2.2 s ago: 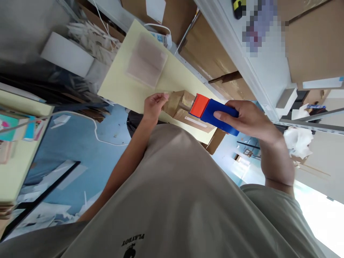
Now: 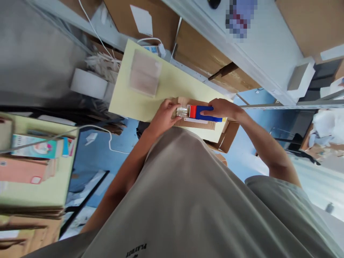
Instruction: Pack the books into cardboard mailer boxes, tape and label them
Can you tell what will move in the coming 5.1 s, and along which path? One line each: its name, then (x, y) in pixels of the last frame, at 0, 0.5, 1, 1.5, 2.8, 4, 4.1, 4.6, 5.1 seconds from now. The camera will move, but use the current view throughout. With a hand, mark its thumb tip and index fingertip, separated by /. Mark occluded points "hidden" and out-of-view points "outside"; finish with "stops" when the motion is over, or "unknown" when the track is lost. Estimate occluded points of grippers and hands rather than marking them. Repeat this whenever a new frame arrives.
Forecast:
blue and orange tape dispenser: (204, 113) (205, 117) (240, 127) hidden (275, 55) stops
small cardboard mailer box: (195, 116) (198, 118) (196, 116) (195, 118) (202, 117) (188, 103) (188, 103) (194, 100) (191, 98)
left hand: (182, 119)/(182, 105) (182, 124)/(188, 101) (182, 126)/(187, 102) (181, 127)/(186, 103) (204, 99)/(200, 77) (164, 115)/(166, 112) (164, 114)/(166, 111) (165, 89)/(168, 89) (174, 97)/(169, 94)
right hand: (199, 114)/(208, 114) (200, 119)/(205, 115) (231, 125)/(238, 128) unknown

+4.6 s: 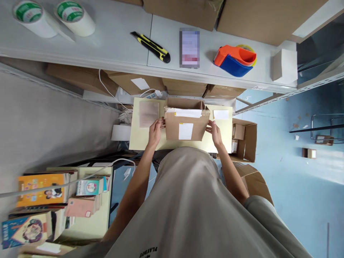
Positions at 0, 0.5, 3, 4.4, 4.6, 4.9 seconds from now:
book in translucent wrap: (149, 114) (149, 114) (122, 106) (190, 120) (188, 124) (188, 126)
left hand: (160, 120)/(164, 119) (168, 124)/(165, 123) unknown
right hand: (213, 120)/(205, 120) (201, 123)/(204, 122) (124, 110)/(132, 108) (197, 119)/(193, 116) (197, 123)/(193, 125) (199, 120)/(193, 120)

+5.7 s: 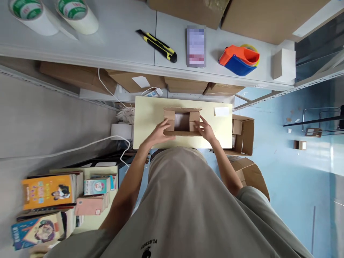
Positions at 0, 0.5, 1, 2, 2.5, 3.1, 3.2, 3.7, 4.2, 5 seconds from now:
blue and orange tape dispenser: (240, 59) (240, 59) (240, 59) (238, 61) (225, 67) (182, 119) (180, 122) (170, 131) (174, 127) (179, 115)
left hand: (177, 136)/(173, 127) (166, 124)/(162, 110) (165, 122)/(166, 120) (206, 81)/(214, 77) (210, 95)/(211, 91) (181, 131)/(180, 131) (176, 131)/(175, 129) (162, 122)/(164, 124) (159, 119)/(161, 123) unknown
right hand: (194, 126)/(193, 122) (196, 123)/(200, 114) (195, 121)/(194, 120) (232, 75)/(237, 63) (218, 77)/(225, 69) (177, 126)/(181, 123) (175, 130)/(180, 126) (169, 140)/(176, 134) (166, 132)/(184, 132) (171, 120)/(186, 122)

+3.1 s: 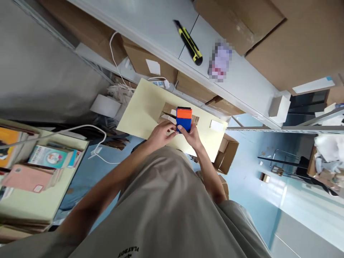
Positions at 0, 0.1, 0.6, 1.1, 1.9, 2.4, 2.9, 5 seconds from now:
blue and orange tape dispenser: (184, 120) (181, 123) (168, 127) (176, 125) (184, 116) (189, 120) (193, 126) (205, 126)
left hand: (178, 131)/(177, 131) (174, 129)/(173, 127) (163, 115)/(163, 118) (160, 111)/(159, 115) unknown
right hand: (177, 125)/(180, 123) (174, 128)/(178, 125) (163, 135)/(171, 132) (165, 126)/(182, 133) (173, 117)/(187, 124) (178, 123)/(191, 127) (184, 128)/(194, 129) (204, 124)/(201, 129)

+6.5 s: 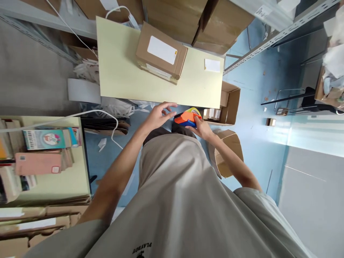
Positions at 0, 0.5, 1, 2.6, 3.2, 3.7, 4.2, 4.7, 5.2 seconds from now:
blue and orange tape dispenser: (189, 118) (188, 109) (197, 92) (187, 96) (202, 77) (190, 81) (199, 85) (207, 89) (187, 89)
small cardboard mailer box: (161, 54) (161, 54) (161, 54) hidden (167, 61) (171, 65) (175, 69) (175, 68) (169, 64)
left hand: (177, 114)/(177, 107) (175, 105)/(174, 105) (170, 81)/(167, 85) unknown
right hand: (183, 126)/(190, 119) (186, 116)/(190, 108) (197, 97)/(201, 93) (188, 101)/(186, 99) (200, 85)/(200, 80) (193, 87)/(188, 83) unknown

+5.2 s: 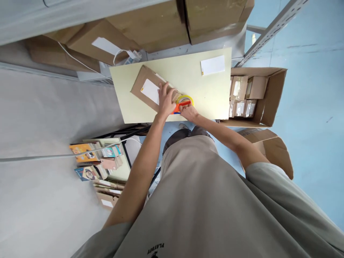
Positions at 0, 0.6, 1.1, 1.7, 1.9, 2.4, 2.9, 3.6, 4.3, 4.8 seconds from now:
blue and orange tape dispenser: (183, 105) (197, 86) (187, 77) outside outside outside stops
small cardboard mailer box: (154, 90) (153, 90) (151, 89) (132, 97) (132, 97) (153, 92) (144, 95) (148, 103) (162, 78) (163, 82)
left hand: (179, 100)/(176, 86) (179, 100)/(177, 94) (174, 105)/(178, 97) outside (139, 4)/outside (148, 68)/(144, 62) (128, 82)/(134, 92) (141, 99)/(143, 106) (154, 98)/(150, 93) (147, 90)/(147, 79)
right hand: (183, 110)/(182, 108) (194, 92)/(198, 89) (180, 84)/(186, 79) outside outside (182, 95)/(184, 100) (177, 99)/(172, 103) (162, 101)/(173, 112) (182, 95)/(184, 88) (215, 74)/(218, 72)

